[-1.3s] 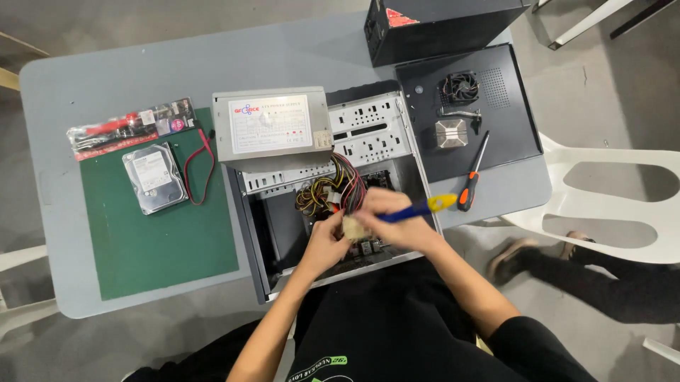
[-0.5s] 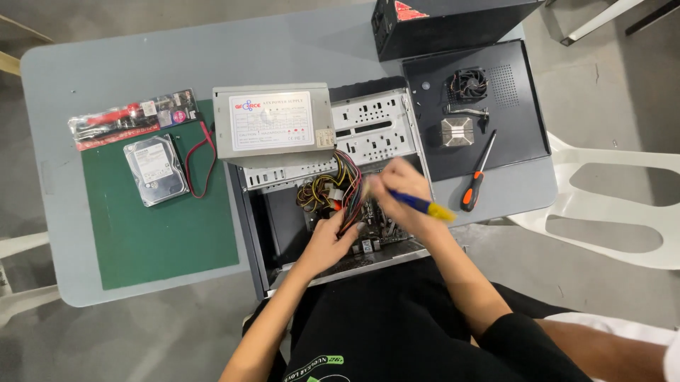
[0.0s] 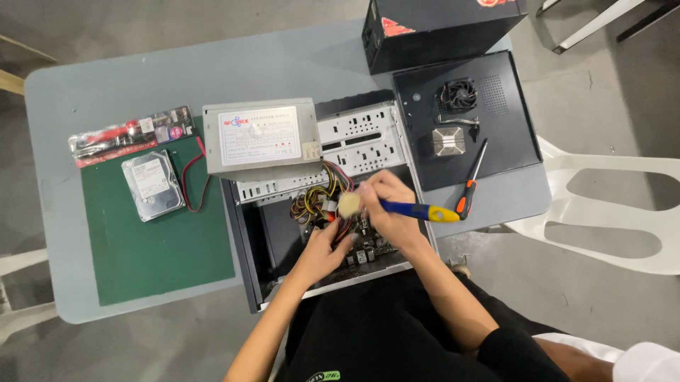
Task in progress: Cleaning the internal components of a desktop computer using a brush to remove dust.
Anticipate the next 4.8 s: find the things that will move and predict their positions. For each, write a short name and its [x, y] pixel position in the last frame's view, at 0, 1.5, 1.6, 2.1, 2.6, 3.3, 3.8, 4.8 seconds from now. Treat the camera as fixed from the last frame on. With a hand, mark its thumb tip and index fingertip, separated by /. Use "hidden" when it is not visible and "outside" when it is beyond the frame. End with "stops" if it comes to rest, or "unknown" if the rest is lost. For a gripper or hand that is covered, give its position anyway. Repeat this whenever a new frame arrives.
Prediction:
blue and yellow brush: [402, 209] [401, 256] [406, 250] [486, 229] [459, 263] [494, 263] [454, 291] [466, 288]
multicolored power cable bundle: [344, 195] [369, 211] [374, 213] [381, 224] [373, 219] [374, 231] [375, 226] [383, 218]
left hand: [349, 241]/[354, 229] [378, 215]/[385, 219] [380, 225]/[384, 215] [372, 276]/[352, 262] [371, 274]/[351, 261] [368, 276]/[369, 278] [374, 276]/[363, 274] [364, 271]/[380, 238]
right hand: [360, 187]/[367, 212] [368, 265]/[369, 264] [369, 262]/[368, 262] [431, 211]/[428, 229] [408, 239]/[419, 257] [444, 227]/[442, 247] [395, 275]/[410, 290] [418, 246]/[423, 267]

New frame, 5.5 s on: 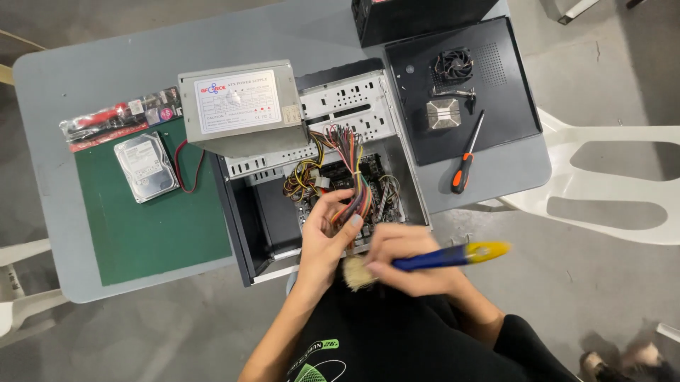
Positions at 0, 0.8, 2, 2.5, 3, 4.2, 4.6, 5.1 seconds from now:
blue and yellow brush: [425, 261] [410, 246] [461, 224] [442, 306] [430, 299] [448, 290] [439, 292] [461, 300]
multicolored power cable bundle: [359, 183] [332, 177] [346, 186] [340, 184] [341, 182] [332, 189] stops
left hand: [359, 214]/[352, 192] [352, 210]/[342, 227] [373, 243]/[370, 232] [382, 213]/[371, 211] [388, 208]/[380, 208] [377, 204]/[372, 205] [384, 205]/[378, 204] [376, 205]/[365, 208]
right hand: [368, 261]/[385, 272] [377, 203]/[386, 224] [413, 190]/[413, 214] [407, 255]/[411, 257] [381, 263]/[390, 269] [405, 256]/[405, 257] [394, 253]/[397, 256] [419, 265]/[417, 261]

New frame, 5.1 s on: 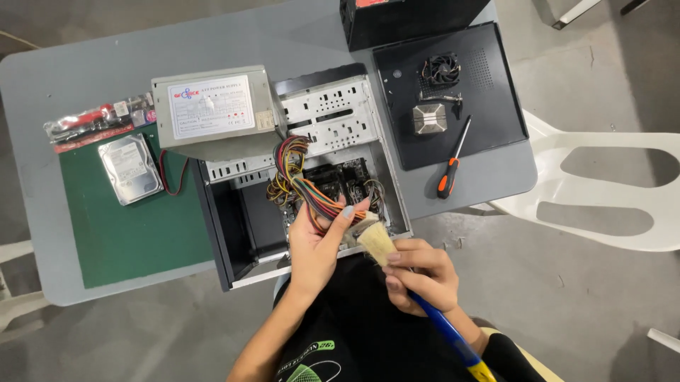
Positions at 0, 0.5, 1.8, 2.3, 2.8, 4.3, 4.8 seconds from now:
blue and yellow brush: [427, 308] [408, 293] [424, 306] [421, 287] [407, 293] [439, 254] [385, 259]
multicolored power cable bundle: [308, 191] [306, 189] [308, 189] [311, 188] [308, 186] [320, 199] [313, 195]
left hand: [349, 210]/[339, 214] [347, 210]/[336, 211] [346, 209]/[342, 210] [352, 214]/[343, 212] [322, 210]/[338, 216] [339, 243]/[333, 207] [335, 231]/[325, 206]
right hand: [387, 272]/[386, 268] [367, 255]/[373, 258] [388, 275]/[387, 273] [372, 257]/[382, 265] [372, 270]/[373, 270] [386, 224]/[375, 226] [342, 226]/[331, 223]

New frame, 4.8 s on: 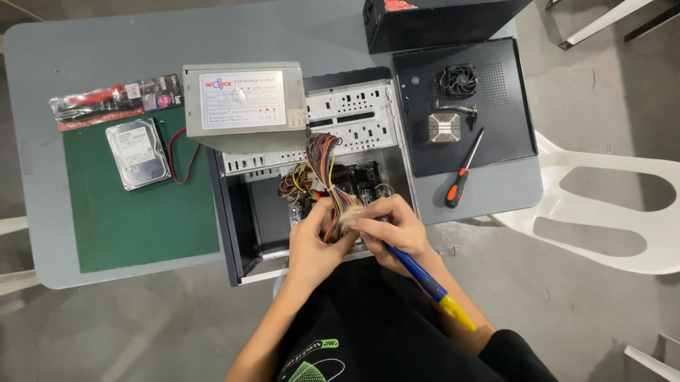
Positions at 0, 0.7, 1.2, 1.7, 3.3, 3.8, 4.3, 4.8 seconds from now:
blue and yellow brush: [410, 267] [420, 275] [416, 252] [293, 121] hidden [28, 173] [83, 189] [85, 192]
grey power supply unit: [245, 105] [245, 105] [245, 105] [245, 108] hidden [40, 193] [93, 194] [101, 204]
multicolored power cable bundle: [335, 196] [343, 196] [326, 198] [288, 205] outside [70, 256] [110, 246] [155, 247]
left hand: [354, 234]/[346, 209] [366, 241]/[356, 214] [348, 237]/[340, 219] [286, 229]/[288, 219] outside [70, 279]/[73, 280] [122, 272]/[90, 242] [132, 237]/[104, 240]
right hand: [368, 231]/[356, 227] [380, 239]/[371, 237] [373, 239]/[359, 243] [281, 157]/[289, 52] unknown

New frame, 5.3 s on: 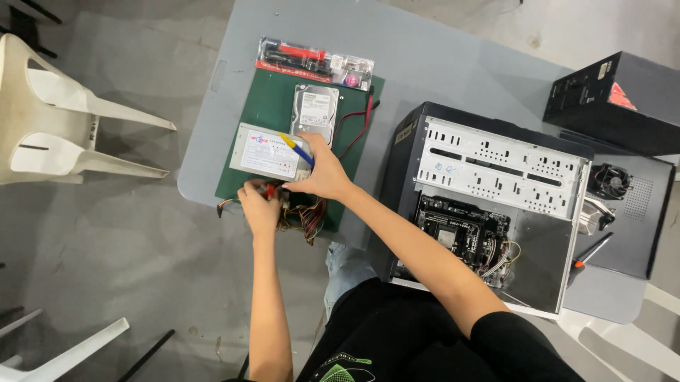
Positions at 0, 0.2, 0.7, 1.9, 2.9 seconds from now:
blue and yellow brush: [304, 155] [312, 156] [639, 220] [591, 246] hidden
multicolored power cable bundle: [301, 215] [304, 217] [321, 223] [391, 221] [391, 221]
left hand: [276, 191]/[262, 186] [279, 194]/[262, 186] [311, 215]/[295, 208] [413, 212]/[411, 199] [416, 224]/[415, 211]
right hand: [284, 185]/[296, 138] [295, 182]/[312, 132] [615, 199]/[579, 196] [571, 254]/[577, 242] [577, 254]/[610, 267]

